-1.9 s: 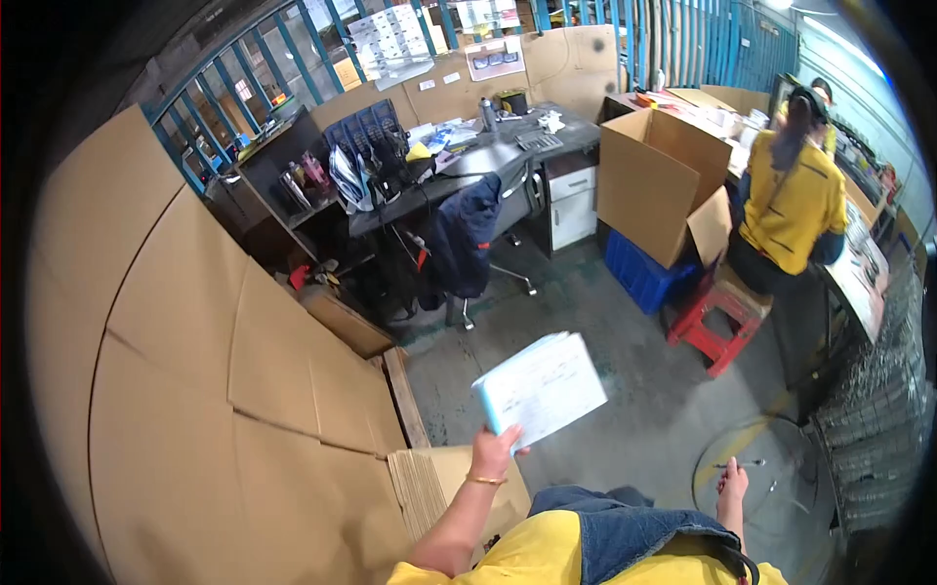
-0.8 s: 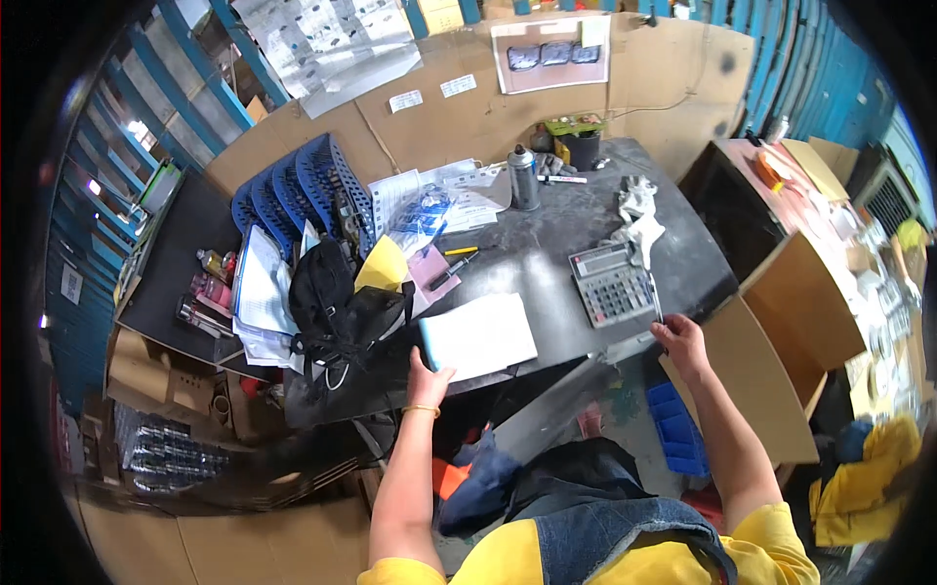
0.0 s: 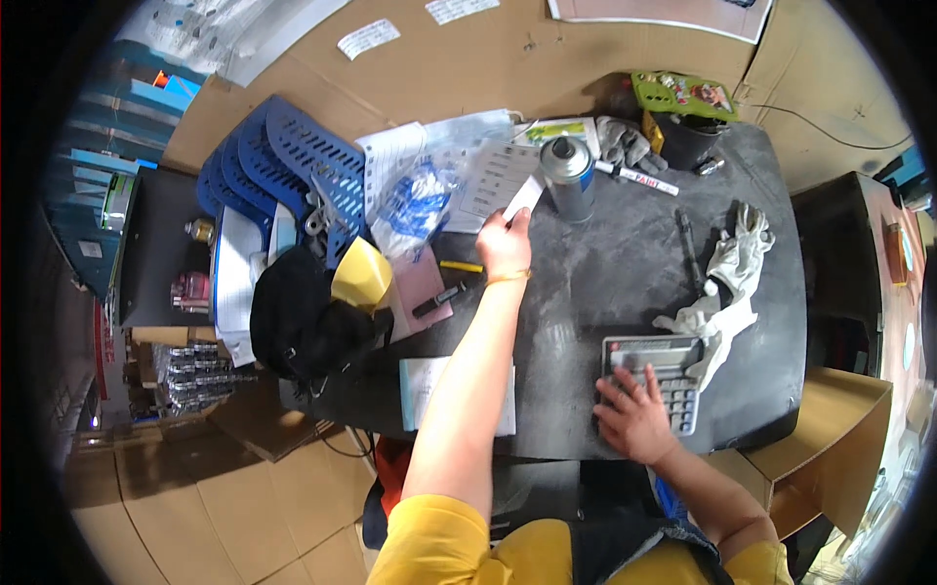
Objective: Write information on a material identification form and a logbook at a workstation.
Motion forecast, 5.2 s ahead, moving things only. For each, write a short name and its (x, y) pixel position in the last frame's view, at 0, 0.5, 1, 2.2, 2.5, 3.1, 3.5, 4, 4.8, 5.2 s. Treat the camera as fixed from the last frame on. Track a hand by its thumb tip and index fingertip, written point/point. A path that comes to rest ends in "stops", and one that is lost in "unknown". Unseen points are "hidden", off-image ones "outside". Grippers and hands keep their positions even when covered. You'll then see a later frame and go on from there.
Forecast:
grey desk calculator: (651, 383) (688, 352) stops
white material identification form: (498, 187) (558, 373) (570, 415) (542, 438) (561, 419) stops
thick black marker: (439, 300) (439, 300) (445, 290) (627, 539) (618, 436) (590, 430) (585, 430) (588, 428) (608, 427) (599, 426)
left hand: (525, 210)/(517, 213) (601, 420)/(603, 405) (439, 304)/(429, 284) (513, 569)/(514, 566) (550, 464)/(552, 447) stops
right hand: (605, 429)/(601, 411) (613, 386)/(617, 380) (620, 423)/(633, 430) (615, 551)/(605, 544) (603, 422)/(604, 420) (571, 419)/(577, 403) (565, 416)/(569, 407) (565, 414)/(571, 407) (586, 409)/(593, 403) (578, 411)/(584, 403)

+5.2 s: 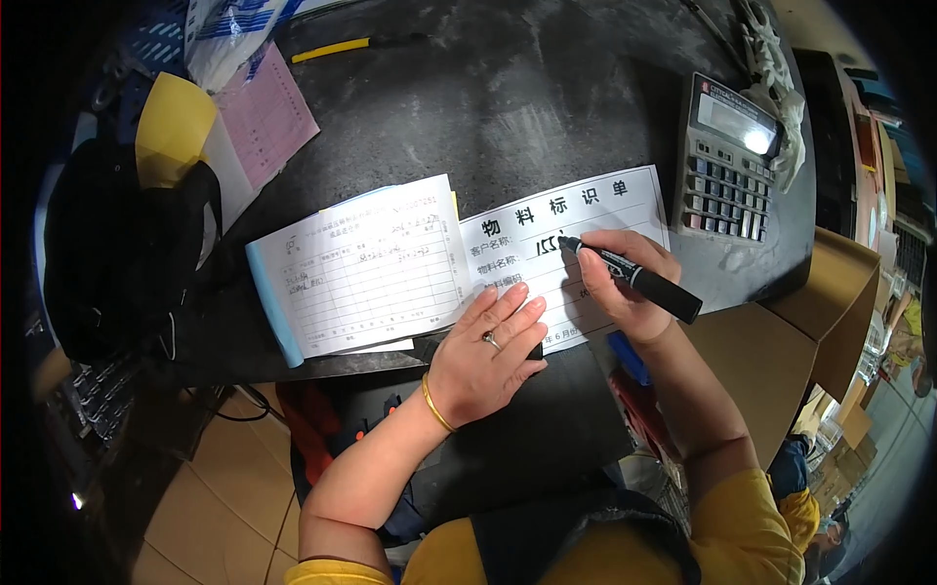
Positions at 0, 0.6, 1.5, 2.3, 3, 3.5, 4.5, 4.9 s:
thick black marker: (632, 276) (643, 272) (638, 284) (669, 278) (661, 263) (660, 267) (705, 260) (695, 249)
right hand: (582, 255)/(591, 240) (585, 249)/(598, 238) (588, 256)/(597, 248) (618, 245)/(627, 247) (610, 230)/(619, 232) (608, 238)/(617, 239) (678, 222)/(669, 231) (653, 226)/(660, 210)

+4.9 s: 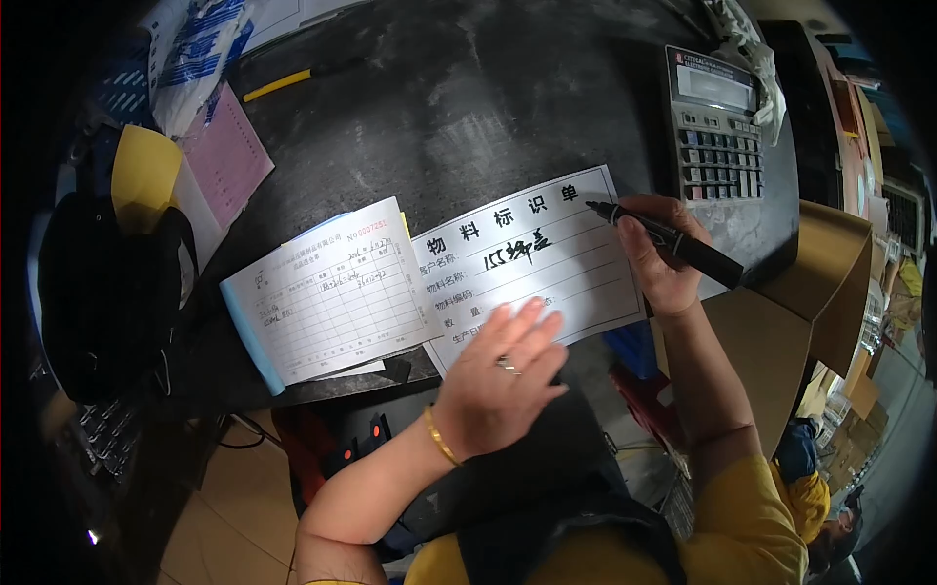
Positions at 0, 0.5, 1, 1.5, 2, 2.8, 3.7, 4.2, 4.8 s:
white material identification form: (524, 271) (521, 273) hidden hidden hidden hidden (522, 271) (539, 249) (546, 248)
thick black marker: (666, 241) (641, 243) (651, 245) (649, 246) (659, 246) (661, 244) (686, 259) (638, 277) (607, 273)
left hand: (554, 389)/(557, 354) (588, 353)/(586, 328) unknown
right hand: (618, 221)/(624, 204) (595, 222)/(599, 210) (602, 219)/(604, 213) (595, 220)/(604, 214) (607, 214)/(616, 216) (613, 208)/(620, 214) (643, 222)/(646, 227) (591, 275)/(608, 246) (570, 271)/(572, 246)

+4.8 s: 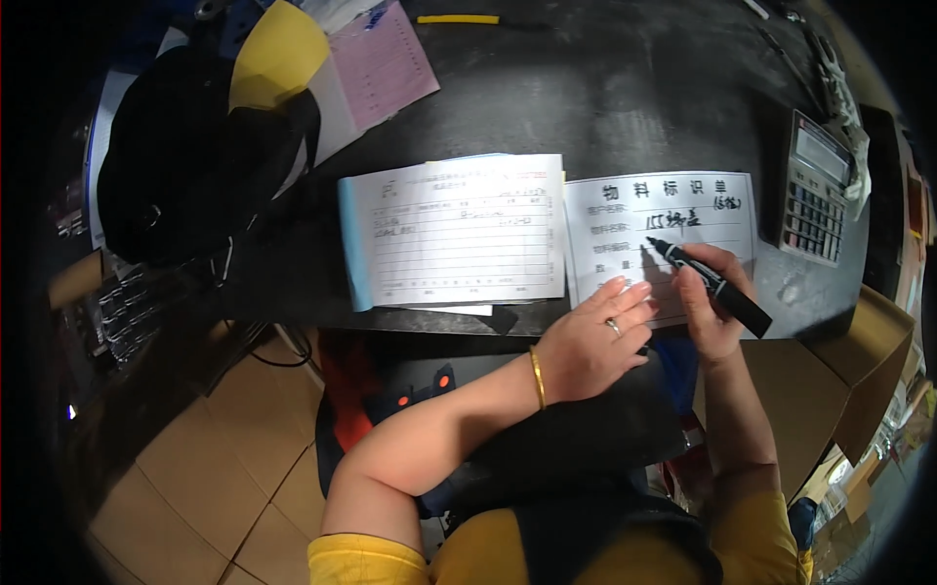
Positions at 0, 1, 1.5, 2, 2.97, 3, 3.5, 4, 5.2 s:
white material identification form: (659, 249) (652, 245) (651, 245) (651, 246) (648, 242) (647, 242) stops
thick black marker: (710, 284) (699, 289) (706, 288) (704, 284) (712, 289) (709, 290) (719, 292) (728, 290) (736, 289)
right hand: (680, 273)/(686, 252) (668, 269)/(677, 251) (673, 268)/(685, 248) (674, 266)/(684, 246) (679, 265)/(689, 252) (680, 265)/(690, 252) (690, 265)/(695, 256) (701, 257)/(706, 254) (709, 259)/(714, 254)

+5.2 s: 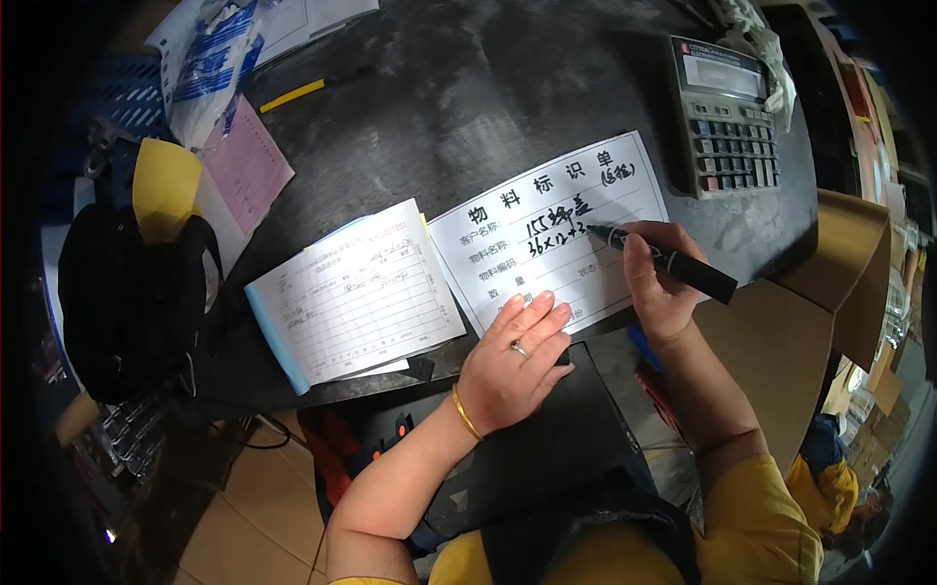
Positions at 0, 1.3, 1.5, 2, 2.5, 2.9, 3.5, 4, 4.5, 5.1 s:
thick black marker: (665, 262) (736, 269) (746, 253) (745, 227) (765, 225) (773, 217) (779, 208) (756, 213) (756, 207) (764, 209)
black marker cap: hidden (554, 351) (566, 338) (553, 325) (566, 315) (561, 322) (561, 322) (565, 321) (575, 316) (564, 320)
left hand: (561, 366)/(563, 340) (556, 358)/(558, 337) (572, 343)/(566, 324) (566, 325)/(557, 310) (569, 322)/(564, 308) (567, 324)/(561, 310) (566, 324)/(557, 310) (571, 323)/(561, 310) (574, 324)/(569, 310) (571, 324)/(561, 309)
right hand: (625, 239)/(629, 232) (702, 252)/(727, 217) (732, 237)/(729, 222) (727, 218)/(736, 203) (741, 213)/(747, 206) (744, 207)/(761, 193) (752, 197)/(771, 181) (729, 211)/(743, 195) (732, 200)/(740, 190) (739, 199)/(750, 175)

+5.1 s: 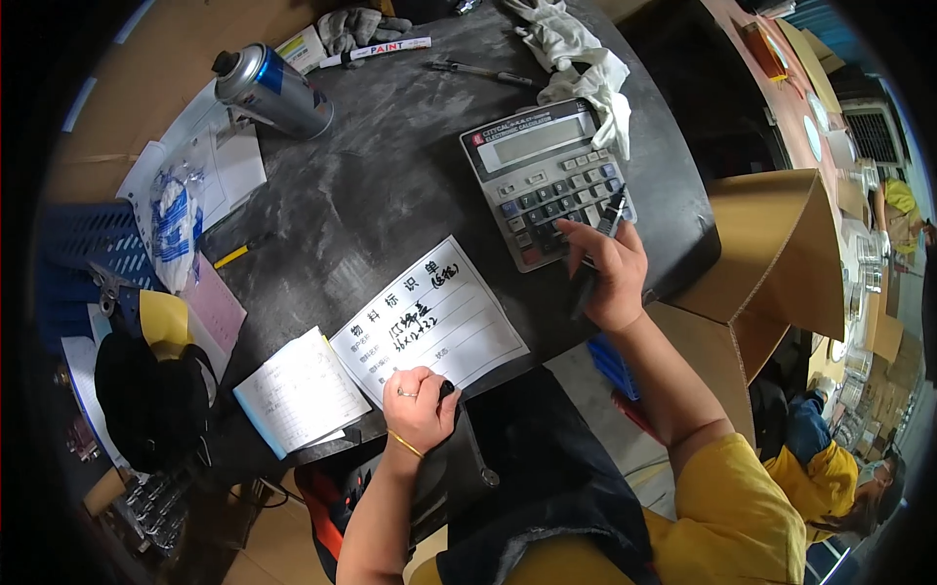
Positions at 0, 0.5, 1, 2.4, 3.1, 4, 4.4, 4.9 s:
thick black marker: (597, 254) (637, 239) (613, 215) (646, 247) (622, 258) (588, 248) (649, 248) (603, 297)
right hand: (573, 253)/(568, 231) (618, 236)/(620, 219) (597, 227)/(593, 200) (631, 244)/(622, 220) (597, 257)/(600, 236) (575, 254)/(564, 233) (631, 236)/(636, 224) (567, 292)/(578, 262)

